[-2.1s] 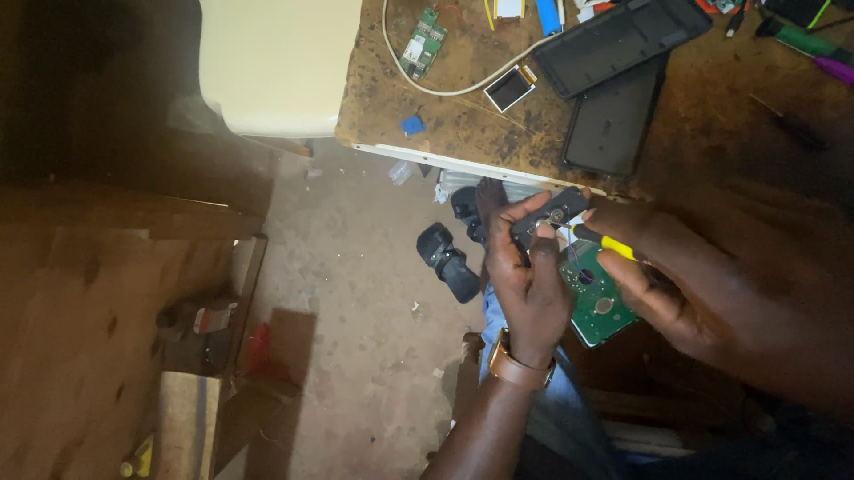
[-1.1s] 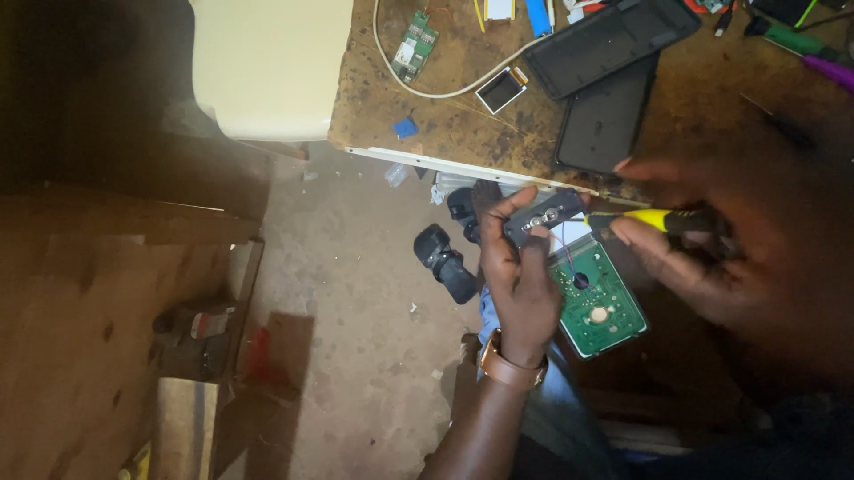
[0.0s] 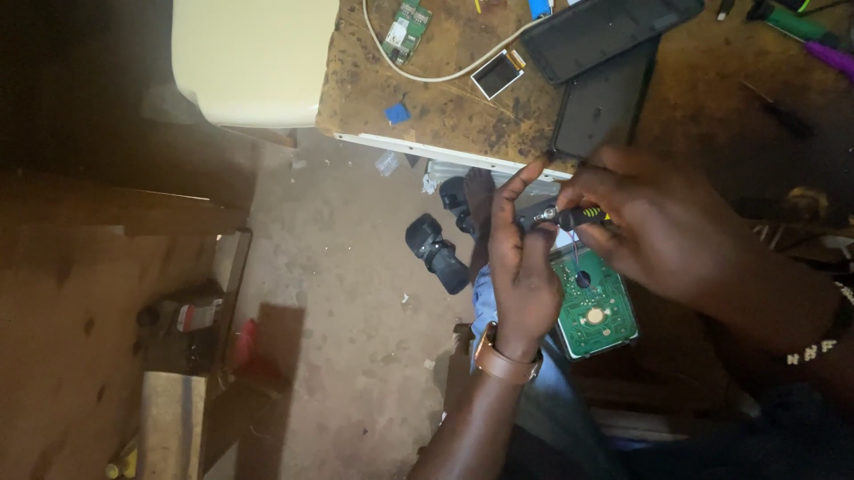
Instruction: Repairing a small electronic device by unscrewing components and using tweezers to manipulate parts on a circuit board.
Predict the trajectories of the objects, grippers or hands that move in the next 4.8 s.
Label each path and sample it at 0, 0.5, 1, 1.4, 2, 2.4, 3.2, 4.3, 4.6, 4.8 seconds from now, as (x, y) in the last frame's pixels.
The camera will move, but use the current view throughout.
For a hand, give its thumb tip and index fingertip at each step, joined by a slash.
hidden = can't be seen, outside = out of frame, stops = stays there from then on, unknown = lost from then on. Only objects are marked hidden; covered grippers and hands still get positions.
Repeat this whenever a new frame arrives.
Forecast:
opened calculator with green circuit board: (582, 279) (582, 282) (581, 280) (582, 278) (582, 278) (580, 272) (570, 265) stops
yellow and black screwdriver: (587, 215) (598, 202) (600, 199) (603, 194) (606, 192) (674, 197) (604, 242) (583, 234) (599, 240) (598, 238)
left hand: (543, 227)/(534, 167) (542, 227)/(541, 168) (541, 220)/(553, 193) (547, 216)/(555, 195) (545, 217)/(548, 196) (541, 218)/(545, 195) (532, 221)/(530, 197) stops
right hand: (590, 238)/(570, 208) (572, 221)/(568, 204) (567, 218)/(560, 202) (562, 211)/(567, 194) (569, 212)/(569, 189) (681, 206)/(653, 168) (626, 266)/(597, 221) (624, 271)/(591, 234) (619, 249)/(585, 224) (603, 264)/(590, 217)

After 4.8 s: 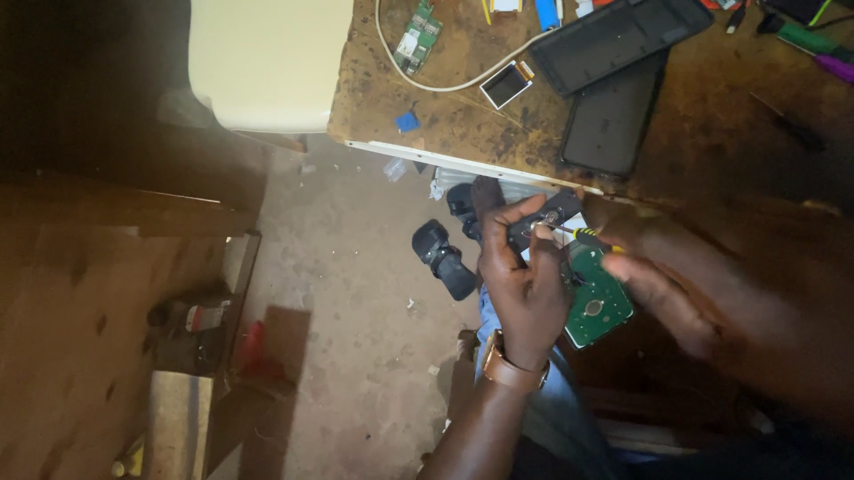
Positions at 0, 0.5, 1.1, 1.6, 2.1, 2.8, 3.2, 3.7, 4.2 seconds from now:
opened calculator with green circuit board: (578, 273) (577, 278) (559, 275) (532, 261) (529, 260) (524, 262) (519, 260) (519, 261) (545, 270)
yellow and black screwdriver: (604, 245) (753, 114) (776, 93) (785, 92) stops
metal nail clipper: hidden hidden hidden hidden hidden hidden hidden outside (837, 205)
left hand: (538, 231)/(538, 205) (533, 224)/(529, 207) (521, 219)/(518, 204) (503, 211)/(494, 192) (503, 207)/(498, 187) (494, 210)/(489, 192) (487, 209)/(479, 194) (490, 206)/(481, 192) (508, 213)/(505, 199)
right hand: (610, 271)/(597, 225) (759, 131)/(762, 93) (788, 106)/(786, 82) (760, 112)/(771, 78) (776, 125)/(776, 98) outside outside outside outside/(765, 153)

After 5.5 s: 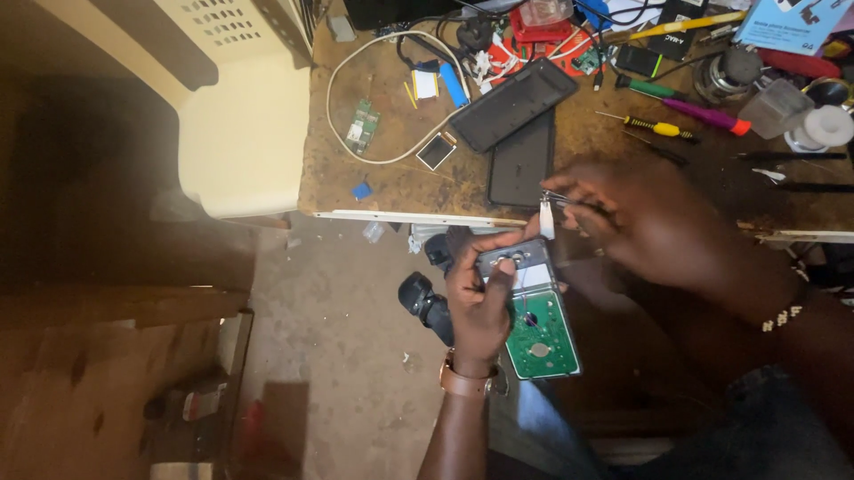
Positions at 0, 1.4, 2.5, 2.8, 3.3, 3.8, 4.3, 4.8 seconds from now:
opened calculator with green circuit board: (530, 309) (510, 287) (513, 276) (517, 288) (515, 300) (513, 291) (518, 303) (508, 301)
metal nail clipper: (560, 205) (506, 258) (495, 258) (497, 256) (526, 256) (553, 255) hidden hidden
left hand: (511, 259)/(514, 241) (481, 261)/(470, 228) (494, 265)/(480, 220) (493, 265)/(482, 219) (499, 270)/(481, 220) (494, 264)/(482, 218) (483, 248)/(485, 236) (479, 255)/(470, 241)
right hand: (570, 216)/(547, 190) (523, 285)/(499, 248) (510, 277)/(492, 243) (516, 272)/(502, 248) (540, 287)/(522, 280) (547, 269)/(545, 246) (723, 128)/(735, 116) (683, 146)/(696, 136)

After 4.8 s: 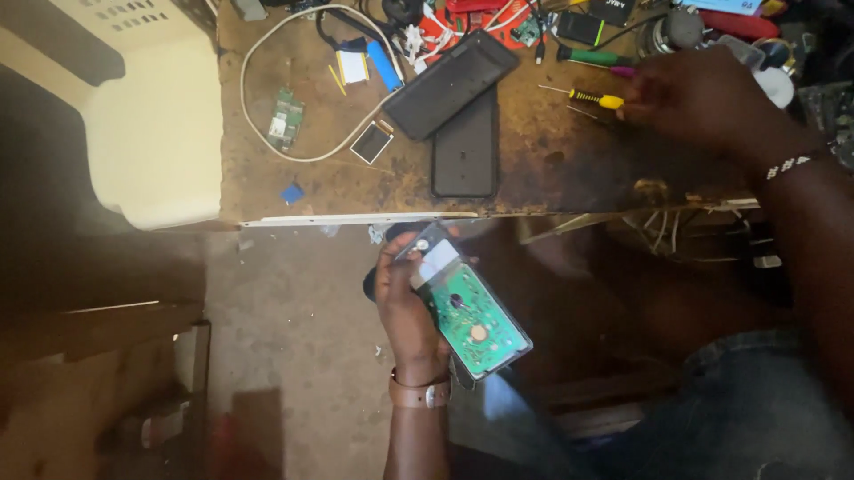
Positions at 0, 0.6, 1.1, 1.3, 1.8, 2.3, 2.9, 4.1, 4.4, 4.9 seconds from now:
opened calculator with green circuit board: (458, 300) (453, 291) (447, 288) (446, 289) (445, 290) (442, 289) (442, 288) (449, 287) (445, 293) (452, 299)
thin black screwdriver: (596, 119) (536, 180) (448, 268) (431, 270) (429, 275) (425, 280) (411, 272) (412, 260) (428, 257) (429, 255)
left hand: (422, 253)/(412, 239) (411, 258)/(420, 214) (413, 261)/(434, 221) (417, 263)/(432, 222) (413, 261)/(432, 222) (414, 263)/(429, 221) (416, 261)/(429, 220) (410, 251)/(419, 208) stops
right hand: (628, 114)/(640, 103) (624, 117)/(609, 109) (487, 287)/(463, 245) (470, 283)/(448, 247) (472, 288)/(451, 253) (470, 292)/(449, 256) (473, 287)/(449, 262) (439, 253)/(417, 218) (430, 276)/(423, 233) (428, 269)/(428, 236)

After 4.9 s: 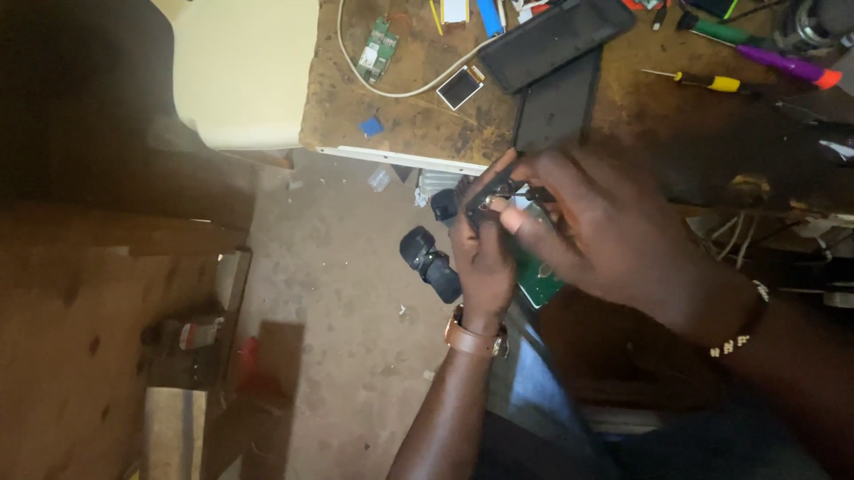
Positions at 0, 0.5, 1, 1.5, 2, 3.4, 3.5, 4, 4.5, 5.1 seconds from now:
opened calculator with green circuit board: (526, 253) (527, 242) (528, 243) (526, 246) (530, 246) (532, 251) (536, 251) (539, 258) (541, 257) (546, 261)
thin black screwdriver: (534, 193) (518, 194) (518, 195) (518, 194) (519, 193) hidden hidden (519, 200) (544, 176) (552, 214)
left hand: (496, 194)/(507, 157) (502, 206)/(502, 156) (509, 210)/(508, 160) (509, 208)/(509, 162) (510, 208)/(510, 161) (516, 212)/(519, 164) (517, 214)/(522, 167) (497, 212)/(521, 175) (493, 207)/(531, 175) (502, 208)/(527, 177)
right hand: (516, 215)/(520, 183) (528, 199)/(532, 180) (533, 201)/(526, 183) (538, 221)/(510, 196) (519, 213)/(515, 177) (536, 222)/(514, 188) (535, 207)/(517, 178) (549, 203)/(528, 191) (575, 202)/(526, 169) (538, 217)/(530, 189)

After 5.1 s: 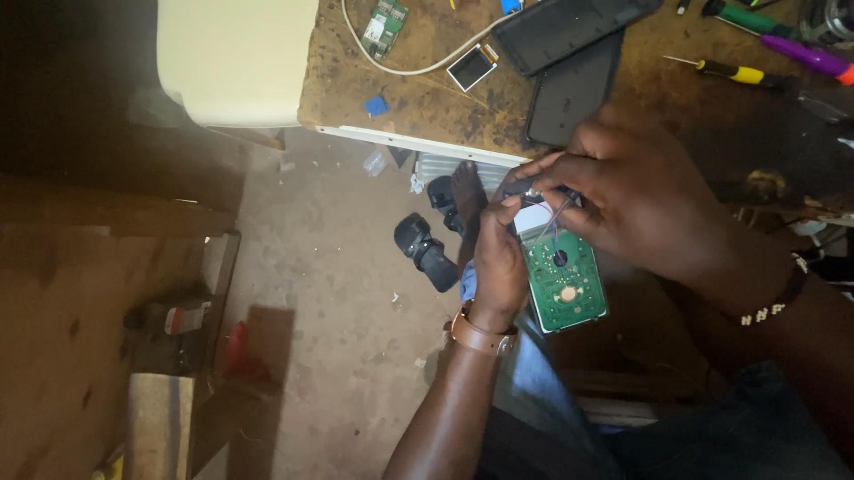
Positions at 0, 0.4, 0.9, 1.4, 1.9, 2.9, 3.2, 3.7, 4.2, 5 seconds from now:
yellow and black screwdriver: (735, 72) (735, 72) (735, 72) (735, 72) (735, 72) (735, 72) (733, 70) (756, 45) (587, 186) (554, 189)
thin black screwdriver: (566, 205) (567, 203) (574, 192) (578, 185) (576, 198) hidden hidden hidden (759, 101) (759, 101)
left hand: (513, 198)/(540, 166) (511, 201)/(533, 173) (515, 201)/(545, 169) (508, 199)/(542, 161) (508, 198)/(544, 161) (550, 197)/(560, 162) (547, 199)/(558, 164) (547, 200)/(562, 164) (540, 197)/(555, 164) (536, 199)/(548, 163)
right hand: (551, 208)/(544, 178) (555, 211)/(551, 186) (553, 213)/(554, 190) (556, 193)/(553, 175) (557, 206)/(554, 189) (747, 114)/(737, 111) (753, 68)/(758, 75) (744, 69)/(756, 80) (639, 239)/(636, 244) (617, 233)/(590, 204)

